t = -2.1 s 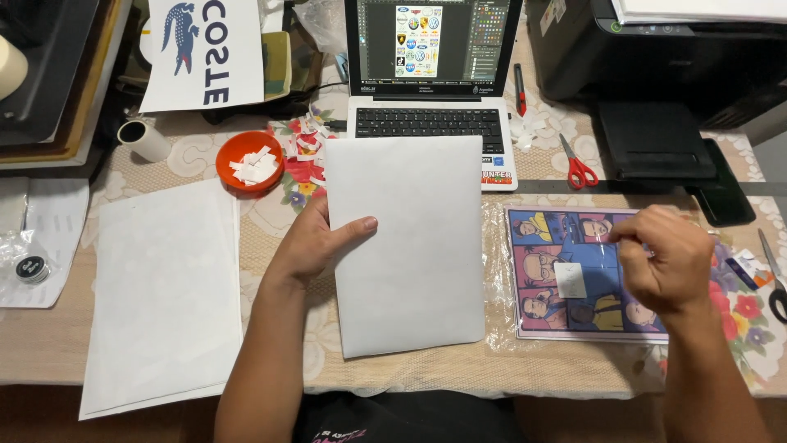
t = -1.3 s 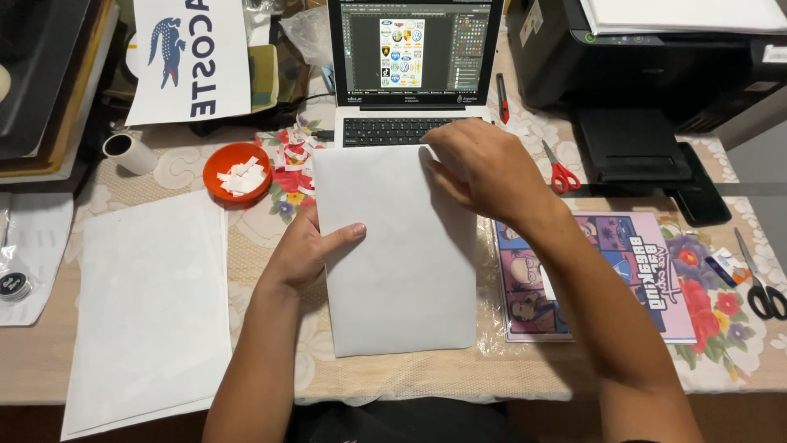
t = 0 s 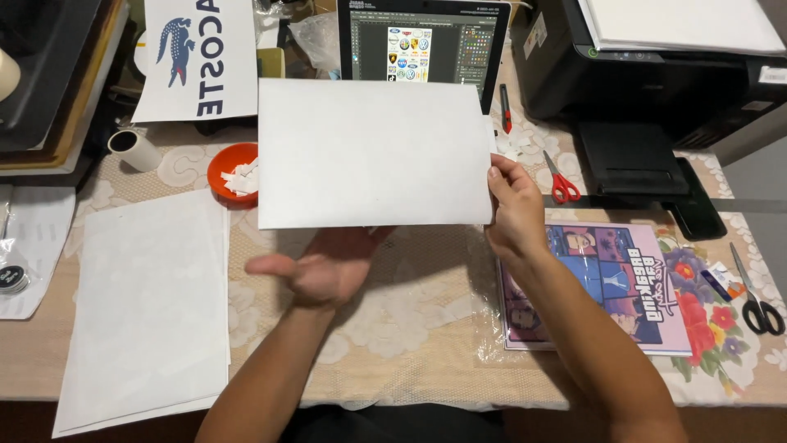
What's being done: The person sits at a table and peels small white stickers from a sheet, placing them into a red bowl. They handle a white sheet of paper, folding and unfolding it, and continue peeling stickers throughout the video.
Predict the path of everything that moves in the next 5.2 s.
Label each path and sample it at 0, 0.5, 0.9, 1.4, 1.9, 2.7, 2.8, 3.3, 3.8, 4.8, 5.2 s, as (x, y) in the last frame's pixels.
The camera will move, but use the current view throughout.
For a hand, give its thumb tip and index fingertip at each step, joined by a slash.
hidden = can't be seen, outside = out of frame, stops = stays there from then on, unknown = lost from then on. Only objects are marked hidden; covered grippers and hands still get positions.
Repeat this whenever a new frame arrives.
white paper sheet: (374, 154) (342, 193) (334, 190) (338, 186) (339, 184) (342, 182) (345, 189) (346, 178) (353, 175) stops
left hand: (260, 267)/(351, 170) (396, 245)/(383, 217) (392, 236)/(385, 216) (393, 237)/(396, 230) (394, 239)/(393, 232) (387, 266)/(374, 235) (394, 250)/(377, 217) (401, 255)/(391, 228) (410, 247)/(397, 228) (398, 262)/(392, 253) (396, 253)/(389, 239)
right hand: (493, 171)/(489, 159) (446, 219)/(449, 202) (451, 238)/(442, 207) (436, 244)/(432, 219) (434, 245)/(436, 219) (445, 235)/(447, 213) (446, 244)/(452, 226) (450, 242)/(438, 239) (451, 244)/(442, 247) (449, 248)/(450, 242) (453, 244)/(451, 247)

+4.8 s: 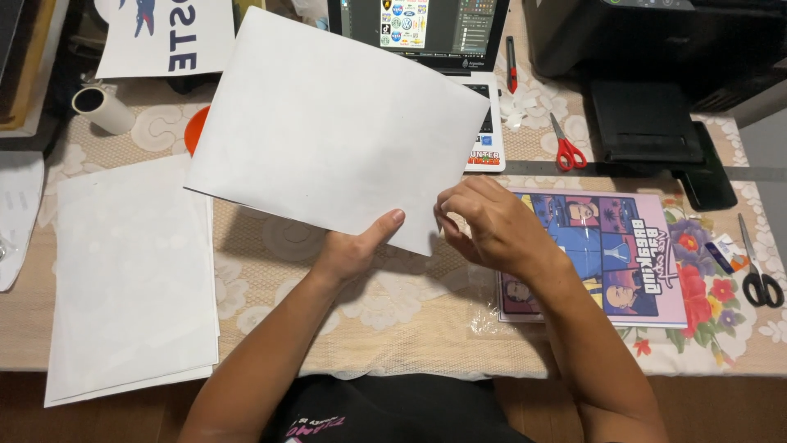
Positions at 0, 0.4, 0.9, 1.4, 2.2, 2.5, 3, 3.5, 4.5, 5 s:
white paper sheet: (338, 130) (338, 133) (348, 143) (337, 139) (335, 135) (352, 139) (360, 144) (362, 146) (375, 142) (409, 146)
left hand: (389, 231)/(383, 221) (387, 222)/(380, 206) (386, 220)/(377, 190) (374, 215)/(362, 187) (365, 220)/(352, 190) (364, 214)/(353, 180) (366, 201)/(356, 157) (369, 209)/(356, 164) (355, 242)/(358, 205) (304, 166)/(295, 126)
right hand: (442, 217)/(444, 212) (448, 212)/(445, 216) (452, 213)/(449, 222) (457, 211)/(458, 222) (463, 209)/(449, 215) (452, 207)/(438, 212) (437, 216)/(431, 217) (434, 217)/(434, 222) (497, 170)/(566, 134) (516, 156)/(579, 120)

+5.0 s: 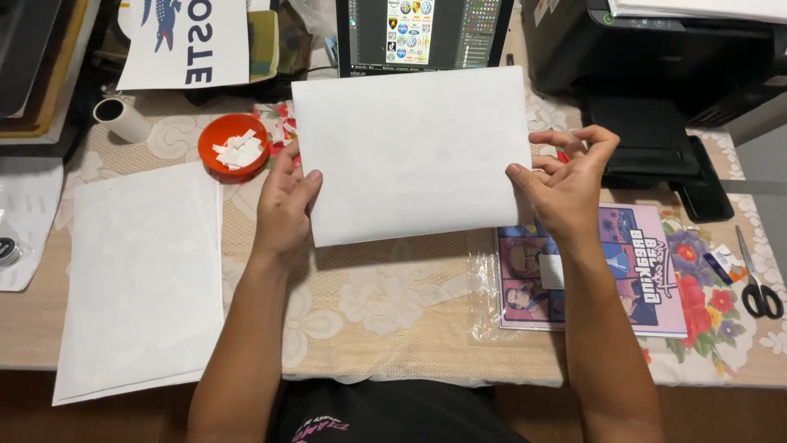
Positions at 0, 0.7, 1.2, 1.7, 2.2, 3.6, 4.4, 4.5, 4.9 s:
white paper sheet: (414, 156) (426, 237) (411, 252) (405, 264) stops
small translucent sticker piece: hidden hidden hidden hidden (430, 203) (415, 220) (415, 220) (417, 220) (423, 216)
left hand: (314, 174)/(306, 136) (348, 237)/(360, 207) (345, 249)/(355, 229) (319, 203)/(318, 185) (282, 164)/(292, 147) (294, 129)/(297, 118) (302, 123)/(302, 117) (300, 124)/(299, 118) (296, 112)/(297, 106)
right hand: (517, 167)/(577, 134) (507, 194)/(542, 148) (491, 193)/(522, 149) (458, 198)/(468, 193) (438, 208)/(444, 202) (426, 222)/(428, 194) (427, 224)/(429, 197) (428, 223)/(430, 197) (430, 219)/(436, 189)

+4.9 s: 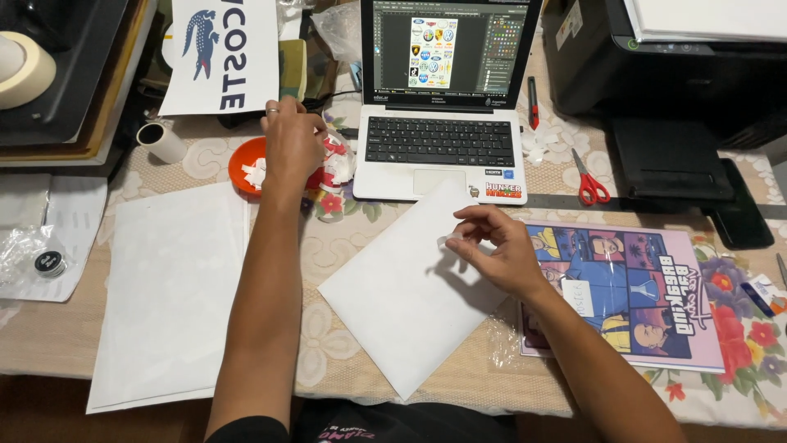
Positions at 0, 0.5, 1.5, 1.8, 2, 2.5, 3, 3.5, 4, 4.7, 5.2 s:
small translucent sticker piece: (443, 241) (475, 129) (514, 176) (523, 180) (526, 183) (522, 190) (525, 190) (521, 196) (520, 194) (523, 190) (531, 200)
small white sticker strip: hidden (445, 163) (483, 161) (499, 175) (499, 175) (499, 187) (502, 191) (502, 194) (504, 198) (506, 201) hidden
left hand: (320, 136)/(321, 131) (425, 153)/(444, 148) (476, 166)/(481, 160) (490, 184)/(497, 174) (484, 181)/(494, 170) (497, 192)/(503, 181) (499, 196)/(508, 186) (495, 195)/(504, 186) (501, 202)/(510, 191) (506, 208)/(516, 196) (511, 219)/(523, 205)
right hand: (449, 244)/(456, 214) (467, 174)/(508, 117) (501, 185)/(543, 151) (506, 183)/(534, 164) (511, 187)/(535, 170) (506, 193)/(532, 175) (511, 193)/(536, 186) (506, 205)/(533, 197) (512, 199)/(537, 198) (513, 199)/(541, 198) (514, 199)/(548, 196)

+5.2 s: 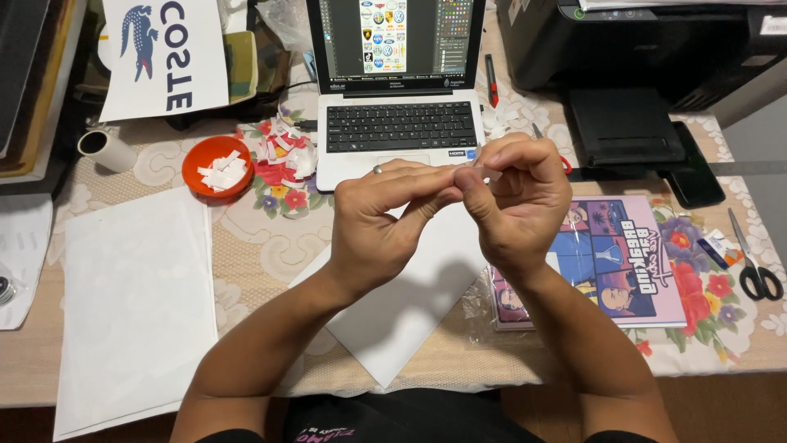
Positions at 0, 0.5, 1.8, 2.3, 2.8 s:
left hand: (457, 189)/(466, 174) (459, 194)/(469, 178) (452, 191)/(448, 189) (437, 176)/(430, 191) (449, 192)/(444, 204)
right hand: (463, 170)/(496, 164) (453, 181)/(503, 159) (460, 182)/(504, 147) (482, 172)/(503, 148) (471, 187)/(497, 154)

